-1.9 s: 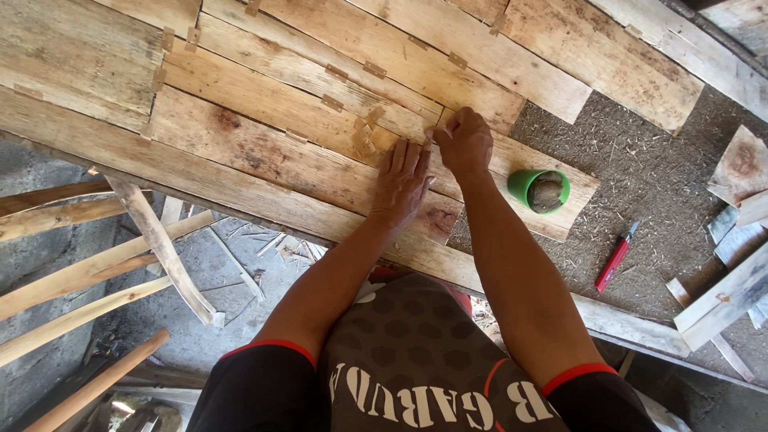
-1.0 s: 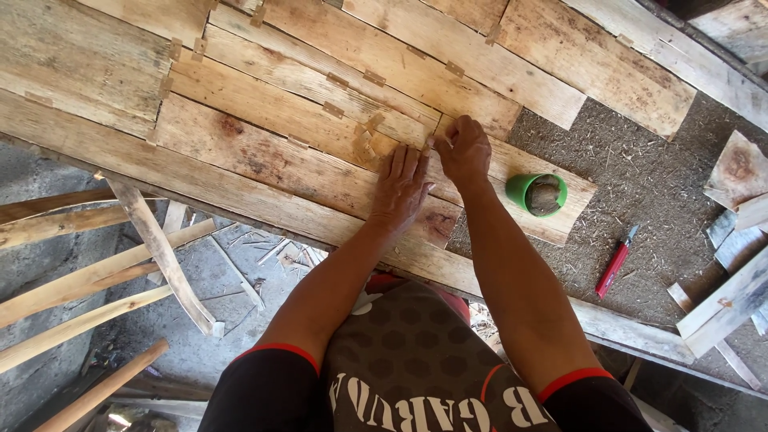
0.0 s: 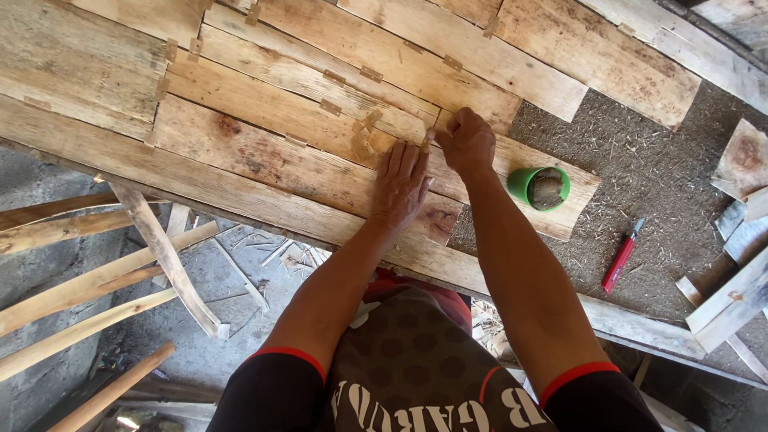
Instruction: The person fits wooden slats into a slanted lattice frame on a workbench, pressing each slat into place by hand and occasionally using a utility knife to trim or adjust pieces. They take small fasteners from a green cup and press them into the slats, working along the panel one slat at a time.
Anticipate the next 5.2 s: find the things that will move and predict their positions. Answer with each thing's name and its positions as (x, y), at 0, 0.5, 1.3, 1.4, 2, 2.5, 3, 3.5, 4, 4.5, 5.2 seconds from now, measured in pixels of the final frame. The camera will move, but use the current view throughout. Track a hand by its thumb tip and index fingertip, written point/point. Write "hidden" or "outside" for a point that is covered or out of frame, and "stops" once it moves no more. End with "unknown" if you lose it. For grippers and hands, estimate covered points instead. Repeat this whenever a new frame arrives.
left hand: (430, 178)/(424, 144) (430, 179)/(424, 146) (432, 181)/(421, 141) (433, 181)/(420, 142) (423, 173)/(418, 148) (424, 175)/(418, 146) (424, 186)/(416, 157) (426, 235)/(430, 198) (428, 234)/(431, 198) (429, 234)/(431, 196) (415, 216)/(411, 184)
right hand: (430, 132)/(454, 133) (431, 128)/(455, 132) (423, 140)/(454, 130) (422, 140)/(454, 127) (427, 137)/(455, 130) (455, 169)/(463, 152) (493, 276)/(497, 270) (489, 280)/(492, 275) (479, 278)/(481, 271) (477, 275)/(480, 269) (478, 270)/(482, 262)

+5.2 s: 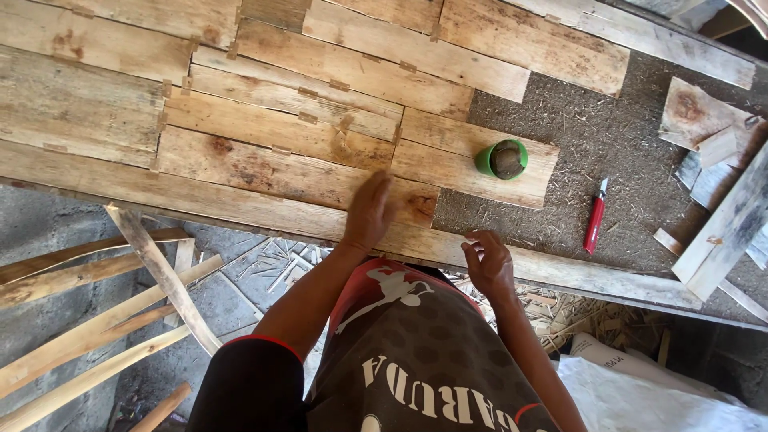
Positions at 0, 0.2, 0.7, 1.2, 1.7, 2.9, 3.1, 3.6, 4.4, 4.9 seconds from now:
small brown paper tape strip: (346, 121) (346, 121) (349, 121) (341, 120) (340, 123) (442, 182) (463, 193) (491, 191) (500, 173) (501, 177)
left hand: (398, 202)/(389, 174) (340, 163)/(340, 155) (340, 133)/(344, 116) (338, 123)/(333, 119) (327, 115)/(329, 114) (428, 169)/(433, 169) (457, 196)/(463, 192) (490, 191)/(489, 184) (502, 169)/(477, 150) (498, 166)/(469, 150)
right hand: (465, 245)/(468, 237) (465, 241)/(467, 234) (464, 239)/(467, 232) (466, 238)/(467, 231) (466, 239)/(469, 232) (459, 209)/(454, 205) (469, 200)/(461, 192) (494, 195)/(492, 192) (503, 174)/(522, 174) (508, 181)/(527, 181)

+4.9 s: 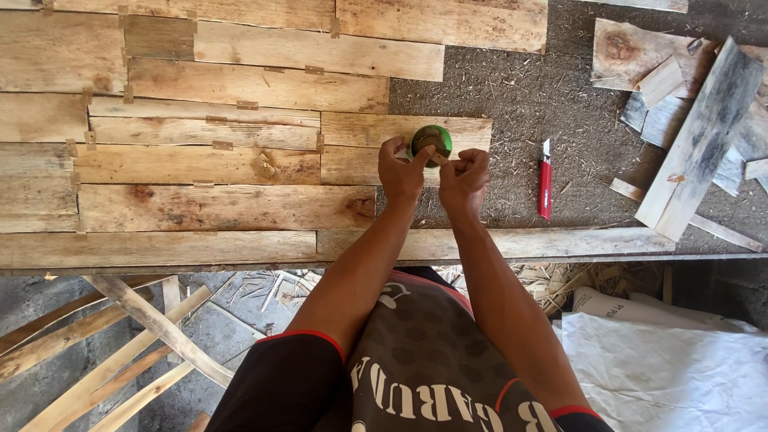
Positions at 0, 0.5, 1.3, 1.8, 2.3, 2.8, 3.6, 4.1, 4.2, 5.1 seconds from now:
small brown paper tape strip: (437, 157) (435, 156) (430, 147) (397, 168) (361, 186) (358, 190) (335, 185) (335, 185) (334, 185) (331, 180)
left hand: (431, 147)/(401, 137) (426, 153)/(413, 133) (427, 146)/(415, 131) (390, 172)/(375, 162) (355, 184)/(341, 177) (343, 213)/(322, 198) (350, 210)/(323, 192) (351, 209)/(321, 188) stops
right hand: (443, 160)/(461, 156) (445, 159)/(460, 146) (440, 189)/(435, 147) (401, 171)/(412, 158) (366, 175)/(367, 176) (352, 169)/(356, 169) (328, 173)/(331, 169) (326, 173)/(331, 168) (325, 173)/(331, 169) (321, 168)/(337, 157)

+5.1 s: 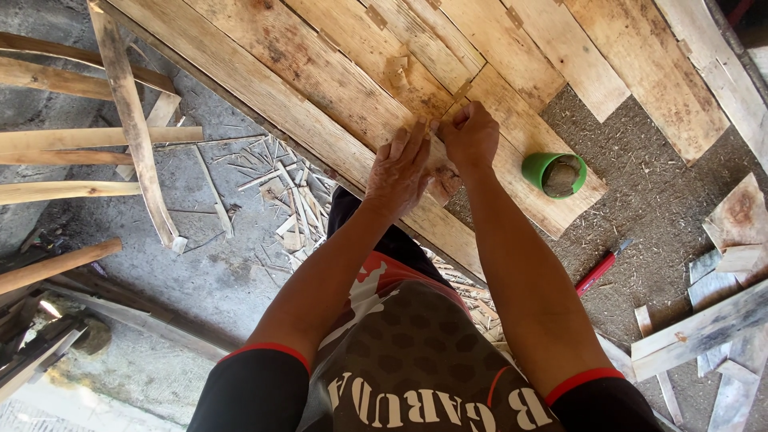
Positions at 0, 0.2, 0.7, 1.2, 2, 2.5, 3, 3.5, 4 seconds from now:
left hand: (430, 175)/(424, 133) (428, 177)/(424, 134) (425, 178)/(423, 136) (428, 180)/(423, 139) (432, 182)/(427, 121) (434, 184)/(424, 116) (432, 181)/(431, 132) (432, 181)/(428, 130) (432, 179)/(424, 130)
right hand: (434, 121)/(457, 124) (436, 122)/(458, 124) (435, 127)/(457, 125) (439, 121)/(460, 127) (437, 130)/(462, 124) (436, 137)/(460, 122) (436, 127)/(468, 124) (435, 131)/(465, 123) (451, 123)/(442, 92)

